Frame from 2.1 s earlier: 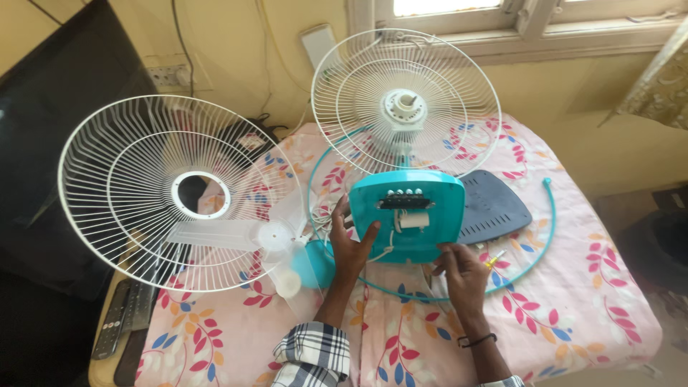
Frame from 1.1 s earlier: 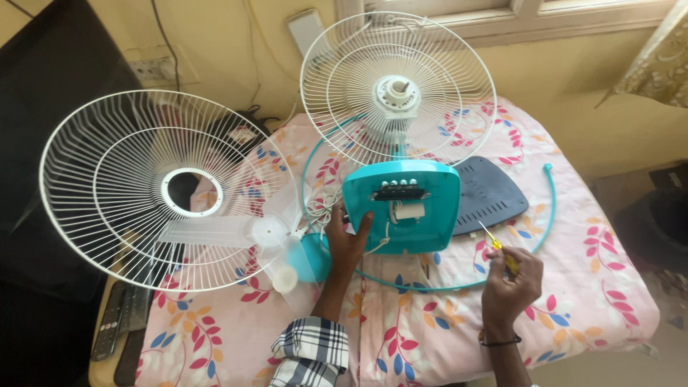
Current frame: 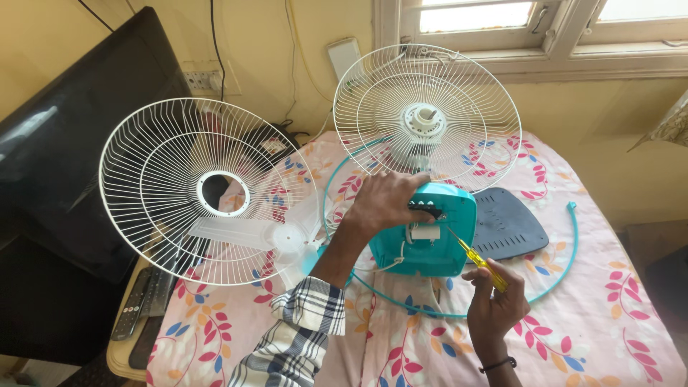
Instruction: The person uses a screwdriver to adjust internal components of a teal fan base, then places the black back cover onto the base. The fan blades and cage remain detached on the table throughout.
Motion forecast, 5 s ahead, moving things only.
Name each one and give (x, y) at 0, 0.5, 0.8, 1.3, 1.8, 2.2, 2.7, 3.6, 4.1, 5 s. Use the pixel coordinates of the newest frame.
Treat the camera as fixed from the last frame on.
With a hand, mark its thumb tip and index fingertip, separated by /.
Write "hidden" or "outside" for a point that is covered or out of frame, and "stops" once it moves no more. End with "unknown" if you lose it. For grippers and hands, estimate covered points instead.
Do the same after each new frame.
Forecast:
yellow-handled screwdriver: (476, 259) (474, 261) (479, 260) (468, 260) (469, 259) (466, 258) (462, 254) (461, 253) (460, 250) (451, 237)
right hand: (483, 267)/(490, 262) (484, 269)/(489, 266) (482, 268)/(492, 262) (466, 267)/(479, 261) (467, 267)/(480, 263) (464, 268)/(475, 262) (460, 266)/(468, 257) (455, 255)/(463, 245) (460, 251)/(470, 239) (452, 255)/(453, 238)

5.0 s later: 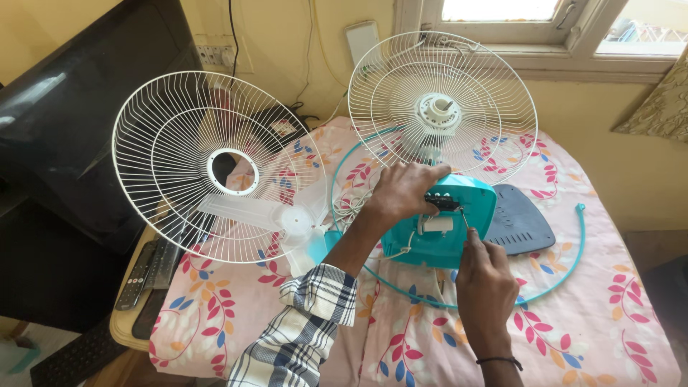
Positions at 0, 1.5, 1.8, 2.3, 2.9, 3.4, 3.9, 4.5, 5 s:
yellow-handled screwdriver: (469, 228) (470, 232) (472, 241) (477, 241) (472, 240) (474, 238) (470, 222) (473, 240) (472, 236)
left hand: (435, 213)/(448, 172) (431, 211)/(443, 177) (438, 215)/(444, 178) (448, 215)/(444, 179) stops
right hand: (468, 247)/(470, 229) (471, 231)/(469, 222) (484, 238)/(477, 232) (469, 241)/(474, 232) (483, 238)/(477, 228) (471, 241)/(477, 237) (468, 236)/(469, 229) (488, 237)/(479, 230) (468, 239)/(471, 233)

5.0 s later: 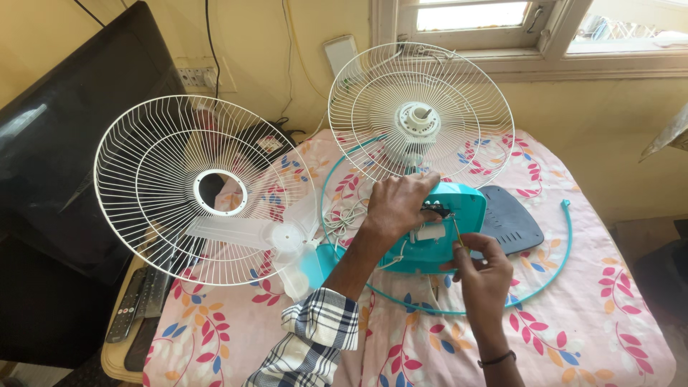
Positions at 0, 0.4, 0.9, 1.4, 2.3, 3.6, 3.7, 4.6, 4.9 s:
yellow-handled screwdriver: (461, 243) (458, 229) (460, 247) (463, 247) (463, 232) (452, 229) (450, 228) (460, 239) (467, 246)
left hand: (440, 222)/(433, 185) (439, 221)/(433, 185) (439, 221)/(433, 186) (438, 223)/(432, 186) (435, 221)/(428, 187) (431, 217)/(425, 187) stops
right hand: (457, 246)/(460, 239) (462, 251)/(460, 240) (475, 242)/(469, 242) (462, 248)/(468, 241) (471, 233)/(461, 229) (458, 251)/(455, 233) (458, 248)/(455, 237) (467, 236)/(463, 235) (471, 245)/(469, 236)

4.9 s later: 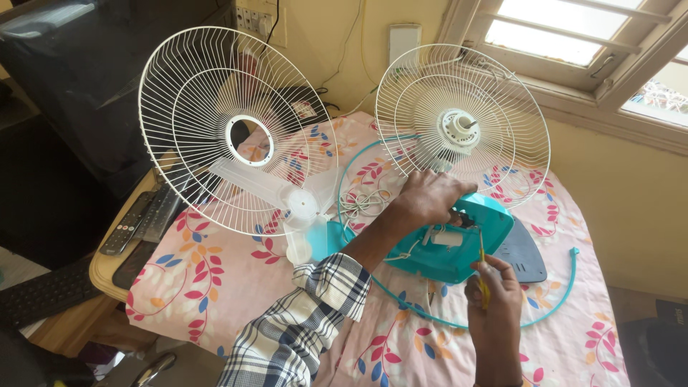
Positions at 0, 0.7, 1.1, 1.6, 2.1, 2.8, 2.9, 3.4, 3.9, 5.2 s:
yellow-handled screwdriver: (483, 266) (482, 256) (478, 246) (484, 252) (476, 265) (481, 272) (485, 271) (479, 265) (476, 257) (480, 259)
right hand: (488, 266)/(487, 257) (481, 274)/(484, 256) (478, 270)/(478, 250) (481, 252)/(481, 253) (489, 259)/(480, 254) (473, 278)/(489, 262) (479, 277)/(488, 267) (478, 275)/(489, 259) (473, 271)/(482, 254) (488, 265)/(469, 255)

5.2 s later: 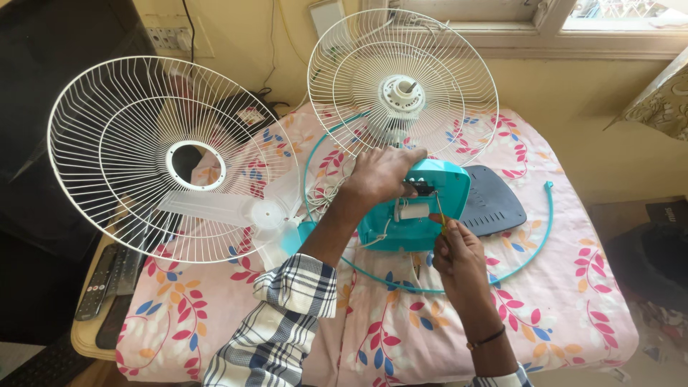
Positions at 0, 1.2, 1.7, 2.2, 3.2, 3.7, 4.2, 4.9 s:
yellow-handled screwdriver: (443, 220) (448, 228) (444, 213) (445, 212) (421, 253) (412, 231) (416, 224) (407, 229)
left hand: (414, 196)/(420, 159) (419, 194)/(416, 161) (420, 192)/(420, 162) (420, 193)/(419, 167) (392, 201)/(414, 158) (400, 191)/(398, 161) (378, 195)/(382, 162) (380, 200)/(376, 169)
right hand: (452, 224)/(432, 219) (445, 235)/(449, 214) (447, 235)/(449, 211) (448, 223)/(447, 207) (418, 264)/(421, 243) (409, 238)/(419, 233) (414, 228)/(426, 223) (409, 232)/(412, 226)

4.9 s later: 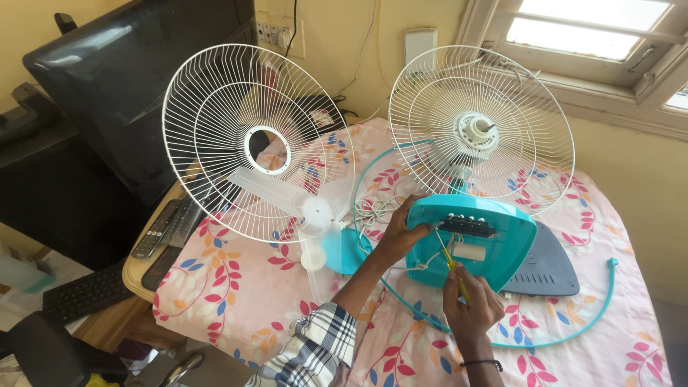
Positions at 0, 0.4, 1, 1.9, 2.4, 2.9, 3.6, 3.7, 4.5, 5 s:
left hand: (431, 229)/(435, 198) (434, 232)/(435, 198) (451, 237)/(437, 201) stops
right hand: (454, 269)/(459, 265) (453, 269)/(456, 264) (442, 272)/(449, 264) (441, 277)/(452, 273) (450, 272)/(459, 263) (448, 264)/(452, 259) (446, 276)/(454, 270) (450, 273)/(452, 268) (446, 272)/(444, 264) (458, 272)/(446, 265)

